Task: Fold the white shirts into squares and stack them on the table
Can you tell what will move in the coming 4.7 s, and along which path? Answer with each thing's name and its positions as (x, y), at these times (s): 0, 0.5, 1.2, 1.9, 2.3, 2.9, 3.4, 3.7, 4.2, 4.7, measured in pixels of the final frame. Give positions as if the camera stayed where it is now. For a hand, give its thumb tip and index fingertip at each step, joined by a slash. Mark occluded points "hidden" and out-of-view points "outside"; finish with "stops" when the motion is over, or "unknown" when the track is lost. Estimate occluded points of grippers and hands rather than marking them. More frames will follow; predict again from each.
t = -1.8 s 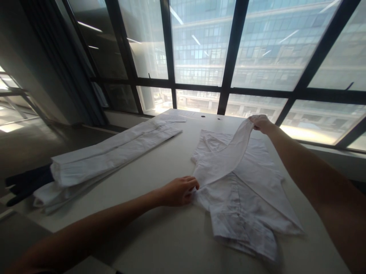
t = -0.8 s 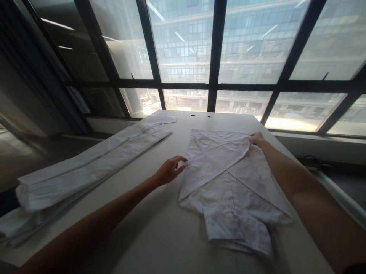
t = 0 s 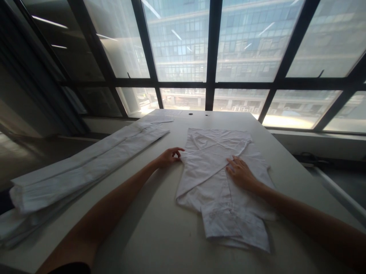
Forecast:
white long-sleeved shirt: (222, 171) (224, 172) (222, 172) (220, 159) (218, 156) stops
left hand: (183, 160)/(184, 152) (197, 171)/(198, 162) (202, 171)/(204, 162) (201, 159)/(202, 151) (197, 160)/(197, 155) (195, 142)/(191, 139) (192, 146)/(192, 143) (183, 145)/(188, 144) (195, 153)/(200, 151) (199, 155)/(202, 153)
right hand: (228, 168)/(228, 159) (228, 169)/(228, 160) (229, 166)/(229, 158) (238, 160)/(239, 152) (238, 158)/(238, 152) (239, 158)/(239, 152) (239, 158)/(239, 153) (239, 158)/(239, 153) (254, 149)/(248, 145) (258, 151)/(252, 147)

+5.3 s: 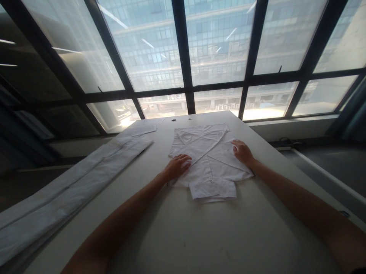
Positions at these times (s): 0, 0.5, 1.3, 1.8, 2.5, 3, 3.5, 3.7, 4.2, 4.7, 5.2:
left hand: (191, 164)/(193, 161) (191, 167)/(195, 159) (194, 207)/(205, 184) (198, 191)/(203, 186) (195, 173)/(193, 168) (208, 177)/(214, 169) (212, 187)/(212, 168) (206, 186)/(205, 169) stops
right hand: (235, 147)/(230, 142) (222, 156)/(220, 150) (234, 182)/(221, 177) (231, 185)/(222, 182) (227, 171)/(225, 160) (217, 174)/(208, 166) (212, 186)/(213, 169) (218, 185)/(220, 169) (221, 183)/(222, 169) (218, 184)/(214, 171) (221, 179)/(223, 180)

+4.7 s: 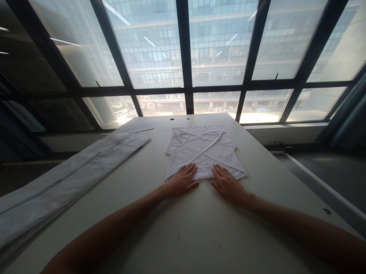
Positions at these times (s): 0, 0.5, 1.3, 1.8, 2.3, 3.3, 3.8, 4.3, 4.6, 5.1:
white long-sleeved shirt: (202, 153) (202, 153) (202, 153) (202, 153) (202, 153) (210, 152) (210, 152) (203, 151) stops
left hand: (199, 184)/(198, 169) (200, 184)/(199, 168) (199, 184)/(199, 169) (177, 158)/(178, 153) (176, 164)/(179, 158) (185, 152)/(186, 147) (170, 148)/(170, 145) unknown
right hand: (213, 182)/(210, 170) (216, 177)/(217, 178) (215, 182)/(210, 182) (217, 179)/(208, 172) (223, 179)/(209, 175) (235, 165)/(232, 158) (231, 171)/(233, 162) (234, 163)/(233, 154) (238, 158)/(234, 150) (218, 158)/(220, 151)

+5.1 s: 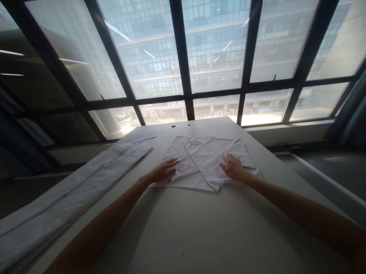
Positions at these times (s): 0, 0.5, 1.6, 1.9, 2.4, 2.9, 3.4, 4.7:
white long-sleeved shirt: (206, 161) (206, 163) (200, 166) stops
left hand: (176, 170)/(179, 162) (175, 179)/(179, 169) (179, 204)/(187, 185) stops
right hand: (221, 164)/(222, 156) (219, 169)/(219, 161) (235, 163)/(235, 155) stops

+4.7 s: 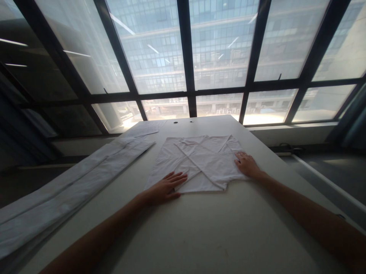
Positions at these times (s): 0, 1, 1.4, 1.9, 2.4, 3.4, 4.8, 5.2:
left hand: (180, 195)/(188, 178) (179, 196)/(185, 175) (154, 200)/(163, 184) (145, 198)/(155, 190) (147, 193)/(152, 192) (161, 162)/(155, 168) (211, 168)/(215, 160) (210, 168)/(213, 160)
right hand: (236, 160)/(235, 153) (236, 160)/(235, 153) (246, 171)/(240, 163) (251, 177)/(241, 175) (250, 174)/(246, 176) (238, 156)/(240, 158) (210, 164)/(206, 156) (226, 160)/(225, 153)

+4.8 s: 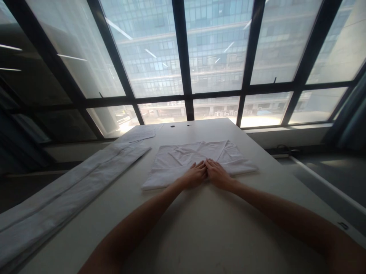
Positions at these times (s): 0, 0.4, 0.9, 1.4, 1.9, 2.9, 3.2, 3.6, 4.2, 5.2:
white long-sleeved shirt: (198, 162) (196, 163) (198, 163) (200, 163) (198, 164) (198, 173) (198, 172) (197, 171) (200, 177) (203, 182)
left hand: (209, 174)/(213, 165) (208, 175)/(211, 165) (209, 175)/(212, 166) (182, 176)/(183, 166) (160, 177)/(161, 168) (171, 207)/(179, 189) (203, 193)/(208, 179) (220, 190)/(224, 176) (221, 199)/(225, 182) (168, 155)/(164, 155)
right hand: (208, 170)/(204, 161) (225, 165)/(223, 157) (234, 159)/(233, 148) (223, 171)/(220, 162) (224, 169)/(220, 161) (236, 183)/(229, 173) (238, 174)/(234, 166) (237, 174)/(234, 165) (241, 182)/(238, 172) (230, 153)/(228, 152)

